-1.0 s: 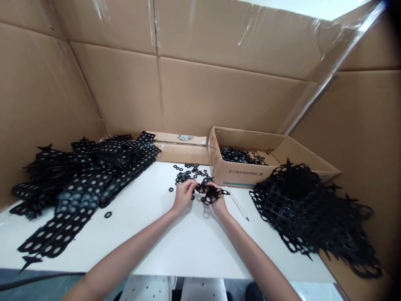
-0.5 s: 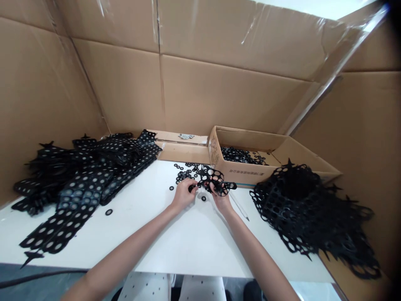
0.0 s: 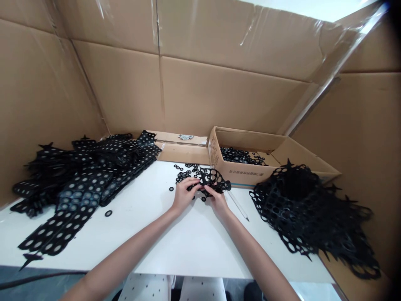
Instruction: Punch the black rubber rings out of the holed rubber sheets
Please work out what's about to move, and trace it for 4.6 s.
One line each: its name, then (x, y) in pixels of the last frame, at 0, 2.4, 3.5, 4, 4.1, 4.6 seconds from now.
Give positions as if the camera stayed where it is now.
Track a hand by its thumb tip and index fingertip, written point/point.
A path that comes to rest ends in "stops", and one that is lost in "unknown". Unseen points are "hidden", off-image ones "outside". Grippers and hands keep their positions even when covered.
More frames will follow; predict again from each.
handful of black rubber rings: hidden (184, 186) (181, 177) (202, 141) (219, 129) hidden
left hand: (200, 185)/(202, 183) (143, 218)/(141, 197) (172, 169)/(172, 160) (129, 149)/(126, 143) (128, 150)/(126, 143) (112, 141)/(119, 135)
right hand: (206, 187)/(207, 185) (268, 208)/(281, 189) (181, 170)/(184, 173) (207, 131)/(206, 138) (226, 121)/(223, 128) (243, 148)/(242, 148)

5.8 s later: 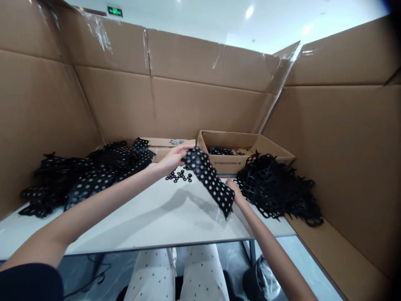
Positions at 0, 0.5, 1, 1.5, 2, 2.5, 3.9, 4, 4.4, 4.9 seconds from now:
white pen-shaped tool: (221, 187) (218, 185) (215, 189) (220, 178) (195, 178) (195, 179) (199, 182) (199, 182) (197, 183) (196, 185)
black holed rubber sheet: (210, 180) (191, 208) (197, 209) (201, 197) (199, 196) stops
left hand: (188, 155)/(194, 149) (171, 189)/(170, 192) (175, 192)/(173, 192) (181, 192)/(177, 194) (176, 185)/(175, 187) stops
right hand: (229, 188)/(226, 185) (224, 192)/(219, 192) (216, 202)/(216, 198) (215, 184)/(220, 182) (194, 168)/(188, 179) (187, 181)/(187, 181) (191, 183)/(192, 183) (190, 183)/(191, 184) (187, 185)/(190, 185) (185, 188)/(185, 186)

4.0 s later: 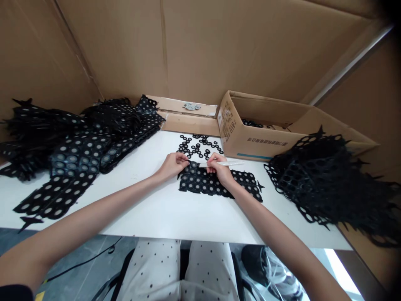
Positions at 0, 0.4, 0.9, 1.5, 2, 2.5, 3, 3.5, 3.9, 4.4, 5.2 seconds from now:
white pen-shaped tool: (222, 164) (219, 165) (218, 168) (228, 164) (225, 166) (236, 162) (232, 163) (223, 168) (235, 169) (234, 168) (245, 163)
black holed rubber sheet: (219, 181) (219, 183) (218, 183) (217, 183) (217, 182) (217, 180) (217, 181) (211, 183) (211, 183) (210, 184) (206, 179)
left hand: (192, 163)/(189, 162) (194, 164)/(190, 163) (194, 164)/(190, 163) (196, 169)/(195, 165) (197, 165)/(194, 163) (197, 164)/(193, 163) (196, 164)/(192, 161) (193, 167)/(194, 165) (199, 169)/(195, 167) (207, 170)/(205, 170) (202, 165)/(201, 165)
right hand: (209, 163)/(210, 164) (205, 165)/(209, 165) (202, 169)/(203, 166) (213, 168)/(214, 167) (208, 168)/(209, 167) (217, 163)/(219, 165) (214, 165)/(216, 166) (206, 169)/(208, 168) (217, 168)/(218, 169) (219, 170)/(219, 169) (225, 164)/(226, 166)

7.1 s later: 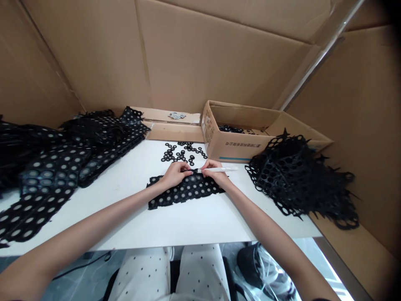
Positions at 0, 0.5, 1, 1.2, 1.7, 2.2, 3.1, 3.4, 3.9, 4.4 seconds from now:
white pen-shaped tool: (217, 170) (214, 173) (222, 168) (222, 168) (220, 169) (226, 166) (225, 167) (226, 168) (223, 168) (230, 167)
left hand: (192, 172)/(191, 173) (191, 171)/(191, 172) (196, 171)/(195, 172) (197, 170)/(195, 171) (196, 170)/(195, 171) (195, 170)/(196, 170) (199, 168)/(198, 169) (199, 168)/(198, 169) (198, 168)/(198, 169) (204, 168)/(203, 169)
right hand: (203, 171)/(204, 171) (200, 173)/(201, 172) (207, 168)/(208, 170) (207, 168)/(208, 169) (204, 170)/(206, 170) (210, 166)/(212, 168) (209, 167)/(211, 168) (209, 168)/(211, 168) (208, 168)/(210, 169) (214, 168)/(215, 167)

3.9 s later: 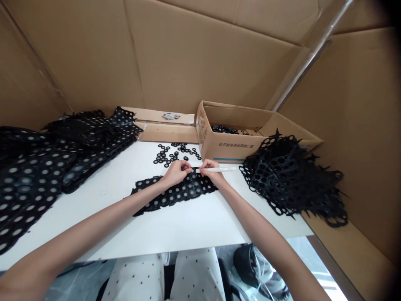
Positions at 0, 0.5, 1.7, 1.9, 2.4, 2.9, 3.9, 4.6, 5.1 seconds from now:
white pen-shaped tool: (217, 170) (224, 168) (227, 168) (227, 168) (226, 169) (234, 166) (233, 168) (233, 167) (248, 161)
black holed rubber sheet: (177, 190) (175, 188) (175, 187) (176, 187) (175, 187) (176, 186) (175, 186) (177, 186) (193, 182)
left hand: (191, 170)/(191, 171) (197, 170)/(197, 170) (202, 169)/(201, 170) (202, 169)/(201, 170) (201, 169)/(203, 171) (202, 169)/(204, 169) (208, 168)/(207, 169) (210, 167)/(211, 169) (168, 181)/(160, 174)
right hand: (202, 170)/(203, 170) (208, 169)/(209, 168) (212, 168)/(213, 168) (212, 168)/(213, 168) (210, 169)/(212, 170) (217, 167)/(219, 168) (218, 167)/(220, 168) (218, 168)/(219, 169) (231, 161)/(231, 163)

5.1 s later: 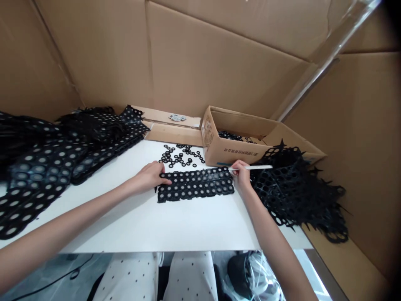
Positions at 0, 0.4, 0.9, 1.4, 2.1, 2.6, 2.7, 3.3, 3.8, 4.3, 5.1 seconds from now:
white pen-shaped tool: (251, 168) (245, 169) (192, 176) (185, 179) (193, 175) (197, 174) (200, 173) (194, 178) (199, 174) (203, 173) (199, 178)
black holed rubber sheet: (195, 184) (192, 184) (190, 185) (190, 185) (191, 184) (190, 184) (190, 184) (190, 183) (190, 185) stops
left hand: (171, 181)/(164, 173) (169, 181)/(168, 174) (164, 179)/(157, 181) (164, 178)/(159, 179) (165, 177)/(157, 178) (162, 178)/(153, 179) (162, 178)/(152, 178) (165, 174)/(161, 176) (169, 178)/(165, 177) (167, 182)/(168, 176) (168, 180)/(164, 178)
right hand: (234, 166)/(234, 169) (228, 164)/(228, 163) (178, 177)/(177, 177) (172, 182)/(170, 180) (180, 178)/(178, 179) (181, 178)/(183, 177) (185, 177)/(186, 176) (178, 181)/(180, 180) (182, 179)/(186, 176) (188, 178)/(190, 177) (182, 182)/(184, 181)

